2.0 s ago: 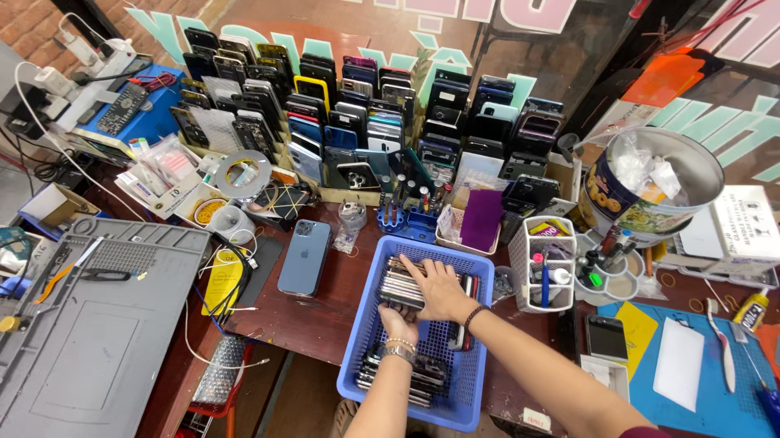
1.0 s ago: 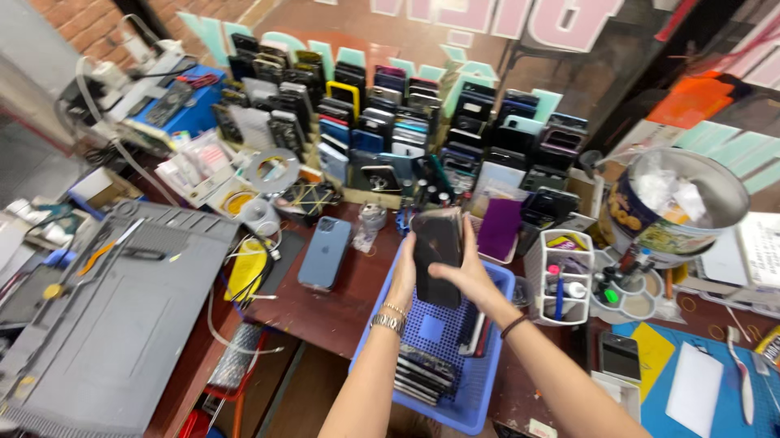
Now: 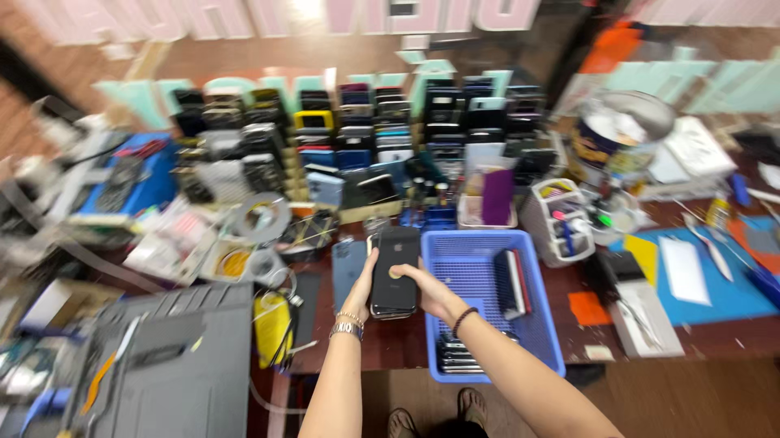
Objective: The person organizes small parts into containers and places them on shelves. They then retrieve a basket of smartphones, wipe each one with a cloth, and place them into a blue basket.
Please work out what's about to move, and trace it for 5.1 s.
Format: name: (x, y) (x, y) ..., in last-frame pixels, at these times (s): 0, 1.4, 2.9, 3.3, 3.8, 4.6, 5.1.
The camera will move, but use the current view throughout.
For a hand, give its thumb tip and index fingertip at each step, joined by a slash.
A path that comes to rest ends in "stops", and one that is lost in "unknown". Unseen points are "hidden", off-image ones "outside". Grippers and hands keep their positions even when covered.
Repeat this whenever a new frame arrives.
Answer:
phone stack with gold top: (466, 353) (466, 353) (479, 352) (481, 341) (487, 325) (315, 313) (327, 304)
left hand: (373, 250)/(390, 260) (463, 253)/(450, 230) (456, 374)/(456, 335) (460, 362)/(461, 324) (444, 301)/(418, 283) (313, 292)/(304, 291) (336, 291)/(309, 290)
right hand: (395, 268)/(396, 254) (461, 254)/(462, 244) (486, 381)/(475, 334) (489, 369)/(485, 330) (491, 334)/(481, 319) (317, 328)/(343, 295) (359, 303)/(359, 300)

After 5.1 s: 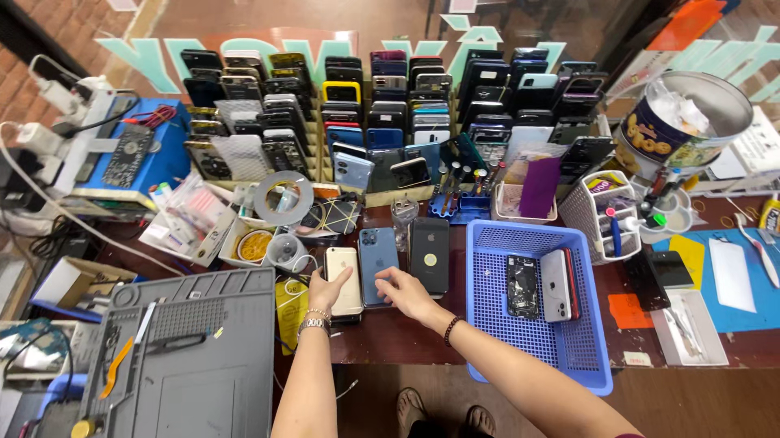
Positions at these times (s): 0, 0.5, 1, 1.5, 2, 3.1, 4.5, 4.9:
opened phone with exposed internals: (523, 287) (523, 287) (523, 287) (513, 279) (499, 276) (351, 266) hidden hidden
bunch of white and red phones: (559, 285) (559, 285) (557, 271) (537, 269) (532, 279) (420, 270) (337, 271) (341, 270)
left hand: (352, 269)/(323, 266) (365, 254)/(334, 241) (496, 280)/(477, 270) (497, 284)/(476, 278) (473, 276)/(468, 267) (343, 237)/(366, 243) (327, 275)/(325, 273) (331, 274)/(316, 262)
right hand: (378, 282)/(378, 280) (401, 264)/(398, 262) (543, 291)/(550, 267) (523, 305)/(542, 262) (520, 294)/(532, 256) (423, 281)/(430, 246) (343, 282)/(367, 252) (348, 286)/(364, 254)

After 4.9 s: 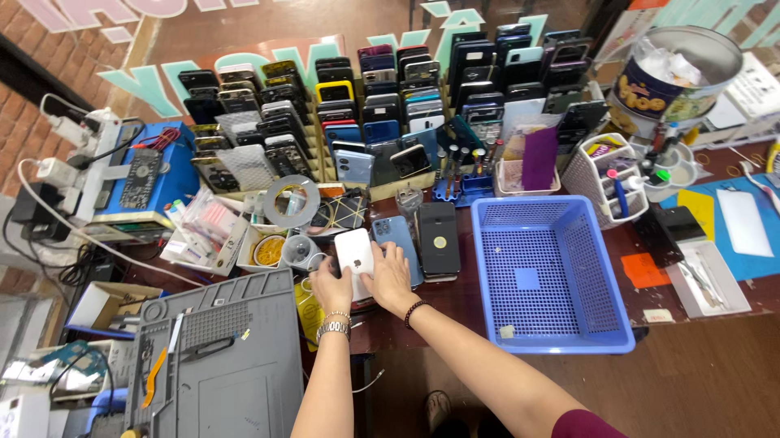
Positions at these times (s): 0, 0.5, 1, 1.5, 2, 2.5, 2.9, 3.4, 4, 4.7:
bunch of white and red phones: (355, 259) (349, 278) stops
left hand: (346, 268)/(330, 258) (454, 242)/(452, 234) (692, 285)/(690, 275) outside outside outside outside outside outside outside
right hand: (363, 276)/(375, 244) (467, 240)/(479, 220) (707, 293)/(720, 280) outside outside outside outside outside outside outside

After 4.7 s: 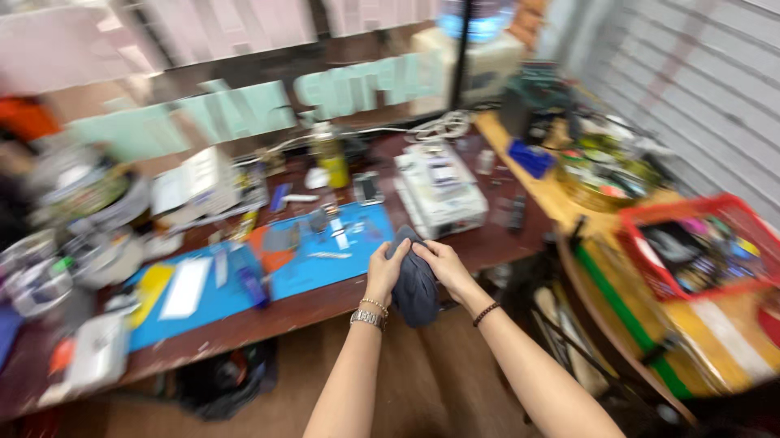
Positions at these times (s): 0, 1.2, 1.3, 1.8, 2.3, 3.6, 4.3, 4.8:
dark gray cloth: (413, 280) outside outside outside outside outside outside outside
left hand: (406, 240)/(400, 243) outside outside outside outside outside outside outside
right hand: (414, 244)/(407, 247) outside outside outside outside outside outside outside

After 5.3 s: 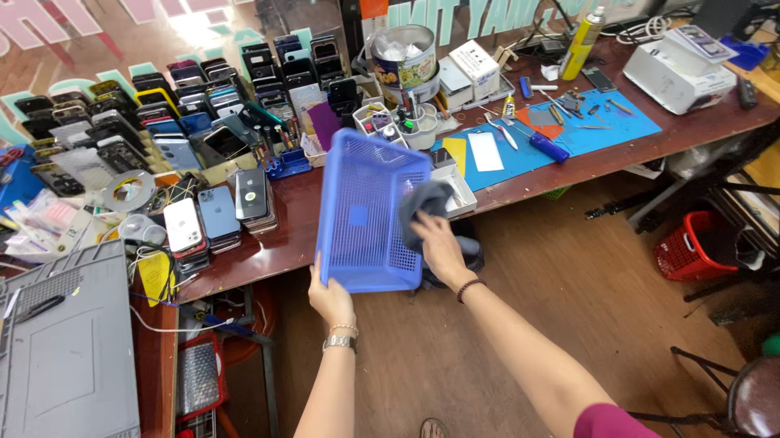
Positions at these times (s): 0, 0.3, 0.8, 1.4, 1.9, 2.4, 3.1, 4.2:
blue plastic basket: (372, 213) (329, 207) (341, 213) (332, 200) stops
dark gray cloth: (423, 209) (459, 293) (439, 243) (337, 204) (321, 204) (316, 187) (273, 183) (300, 166)
black phone with round sticker: (251, 193) (251, 193) (251, 193) (251, 193) (262, 189) (254, 190) (248, 172) (241, 184)
left hand: (326, 281)/(316, 253) (316, 276)/(309, 257) (318, 265)/(317, 251) (262, 215)/(242, 212) (288, 211)/(248, 196) (281, 214)/(241, 194) (259, 185)/(246, 183) (265, 202)/(231, 194)
right hand: (431, 245)/(417, 230) (462, 256)/(461, 251) (456, 222)/(450, 212) (354, 183)/(352, 178) (334, 185)/(332, 181) (326, 164)/(320, 162) (268, 163)/(273, 161) (288, 135)/(300, 132)

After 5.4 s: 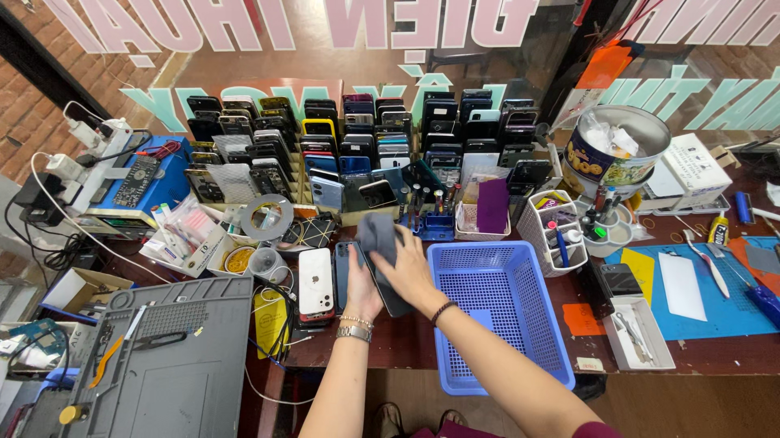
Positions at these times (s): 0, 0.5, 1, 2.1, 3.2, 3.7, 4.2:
dark gray cloth: (378, 237) (404, 233) (390, 260) (421, 327) (421, 327) (421, 327) (396, 329)
black phone with round sticker: (389, 286) (383, 271) (342, 259) (481, 254) (474, 259) (464, 259) (464, 259)
plain black phone: (398, 267) (398, 267) (398, 267) (398, 267) (398, 267) (396, 260) (374, 249)
left hand: (351, 248)/(382, 243) (348, 247)/(375, 241) (296, 242)/(328, 226) (450, 261)/(449, 244) (436, 292)/(435, 264) (405, 279)/(371, 254) (393, 259)/(351, 240)
right hand: (375, 256)/(387, 234) (390, 237)/(399, 233) (385, 269)/(392, 252) (494, 264)/(495, 257) (480, 280)/(494, 265) (463, 255)/(489, 233) (390, 369)/(386, 328)

